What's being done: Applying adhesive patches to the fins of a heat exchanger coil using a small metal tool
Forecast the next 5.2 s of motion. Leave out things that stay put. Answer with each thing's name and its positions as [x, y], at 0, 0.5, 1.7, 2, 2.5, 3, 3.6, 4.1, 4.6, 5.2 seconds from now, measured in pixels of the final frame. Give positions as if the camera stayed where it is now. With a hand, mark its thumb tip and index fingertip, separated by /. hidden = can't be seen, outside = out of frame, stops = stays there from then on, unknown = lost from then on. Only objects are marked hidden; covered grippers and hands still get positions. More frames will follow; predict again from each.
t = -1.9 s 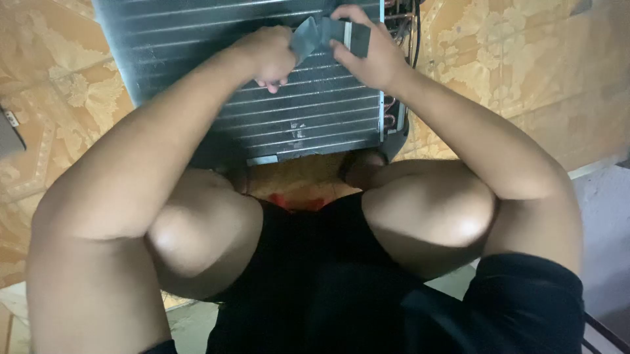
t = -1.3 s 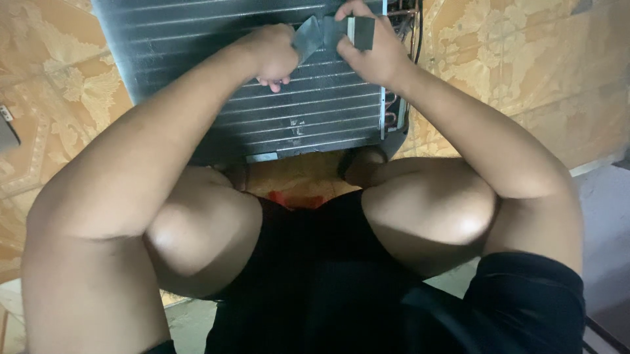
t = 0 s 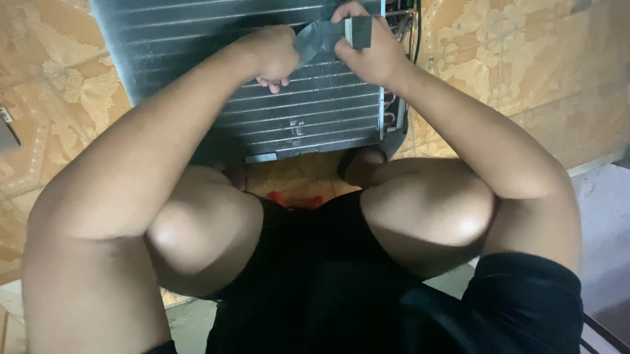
left hand: [287, 60]/[291, 66] [289, 50]/[294, 60] [286, 54]/[293, 63] [289, 55]/[294, 56] [291, 59]/[295, 59] [296, 64]/[299, 62] [293, 61]/[296, 71] [290, 53]/[295, 53] [296, 47]/[296, 55] [293, 46]/[297, 66]

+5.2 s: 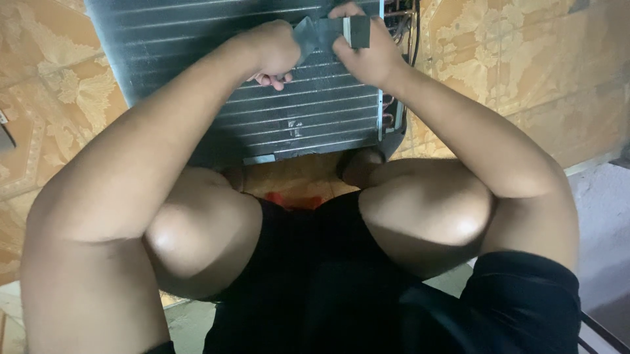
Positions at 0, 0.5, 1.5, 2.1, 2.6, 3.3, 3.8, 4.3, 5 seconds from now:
blue-grey flat metal blade tool: [306, 36] [306, 35] [303, 25] stops
left hand: [292, 48]/[296, 68] [294, 53]/[297, 62] [291, 44]/[294, 49] [286, 45]/[292, 55] [291, 39]/[294, 55] [292, 41]/[295, 50] [287, 40]/[291, 58] [289, 38]/[291, 59] [288, 46]/[295, 51]

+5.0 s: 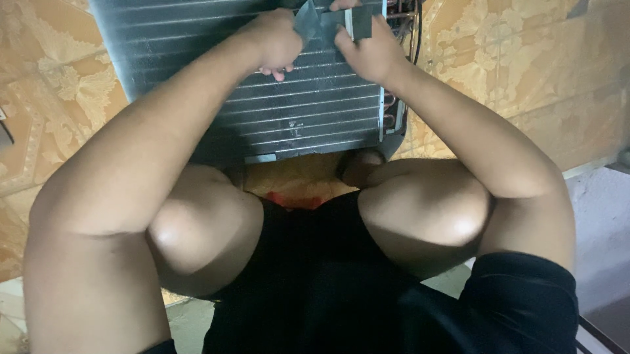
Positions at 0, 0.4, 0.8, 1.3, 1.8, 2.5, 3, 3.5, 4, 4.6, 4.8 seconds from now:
blue-grey flat metal blade tool: [306, 21] [305, 20] [305, 19] [306, 18] [309, 20] [308, 36] stops
left hand: [291, 46]/[298, 51] [294, 44]/[295, 65] [294, 43]/[302, 45] [294, 40]/[299, 57] [290, 59]/[302, 46] [292, 56]/[299, 55] [296, 57]/[298, 68] [298, 55]/[302, 60] stops

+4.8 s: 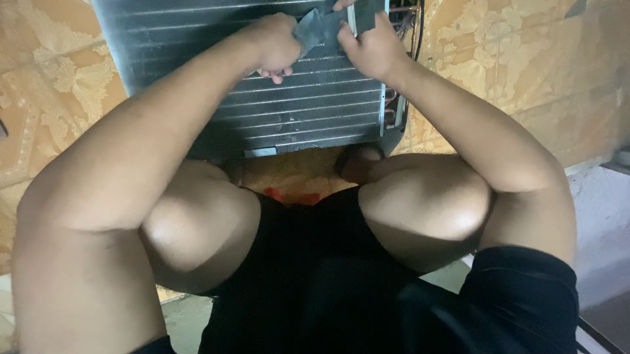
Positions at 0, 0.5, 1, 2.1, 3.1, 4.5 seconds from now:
left hand: [298, 46]/[301, 49] [300, 42]/[300, 44] [301, 43]/[303, 45] [296, 42]/[303, 48] [300, 53]/[299, 62] [293, 46]/[303, 30]

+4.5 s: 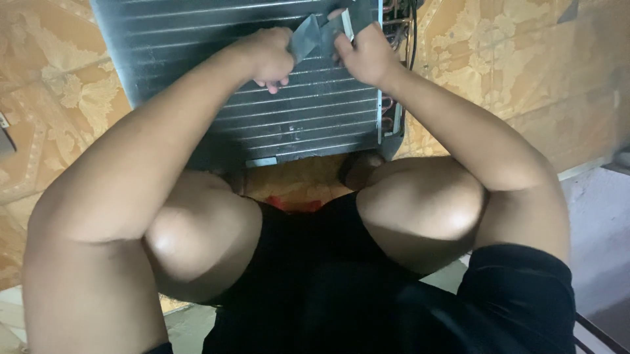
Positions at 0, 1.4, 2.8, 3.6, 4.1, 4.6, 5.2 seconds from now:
blue-grey flat metal blade tool: [304, 37] [301, 26] [302, 47] [305, 51] [303, 53] [305, 53] [309, 51]
dark grey patch with pale stripe: [348, 25] [343, 17] [345, 36] stops
left hand: [291, 59]/[300, 44] [292, 44]/[298, 43] [289, 63]/[295, 59] [289, 65]/[297, 70] [281, 68]/[294, 73] [294, 65]/[294, 75] [300, 60]/[300, 75]
right hand: [339, 33]/[327, 24] [332, 21]/[327, 11] [335, 44]/[331, 26] [336, 51]/[335, 31] [335, 46]/[335, 28] [334, 52]/[334, 30] [334, 43]/[334, 25]

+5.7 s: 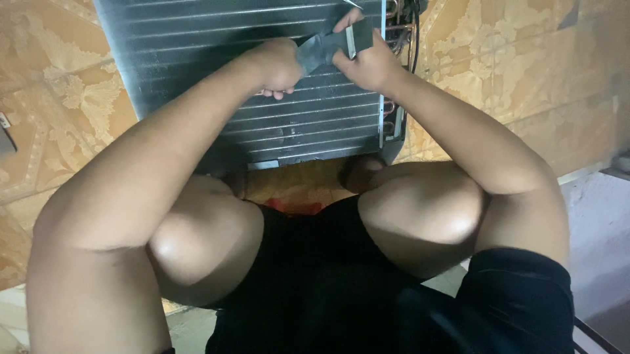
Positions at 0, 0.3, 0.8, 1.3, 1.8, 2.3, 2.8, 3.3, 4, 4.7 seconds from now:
blue-grey flat metal blade tool: [311, 54] [311, 52] [309, 47] [311, 49] [309, 48] [304, 41] [292, 49] [288, 50] [298, 43] [306, 31]
left hand: [304, 67]/[296, 88] [302, 67]/[295, 89] [299, 60]/[293, 80] [301, 64]/[297, 80] [294, 78]/[298, 72] [285, 58]/[290, 52] [272, 85]/[256, 72] [268, 65]/[257, 61] [273, 73]/[273, 34] [303, 54]/[302, 43]
right hand: [337, 49]/[339, 31] [339, 50]/[340, 33] [338, 49]/[337, 30] [340, 50]/[339, 32] [336, 52]/[336, 32] [353, 31]/[364, 16] [380, 15]/[382, 32] [367, 16]/[368, 4] [329, 58]/[334, 32] [336, 53]/[333, 33]

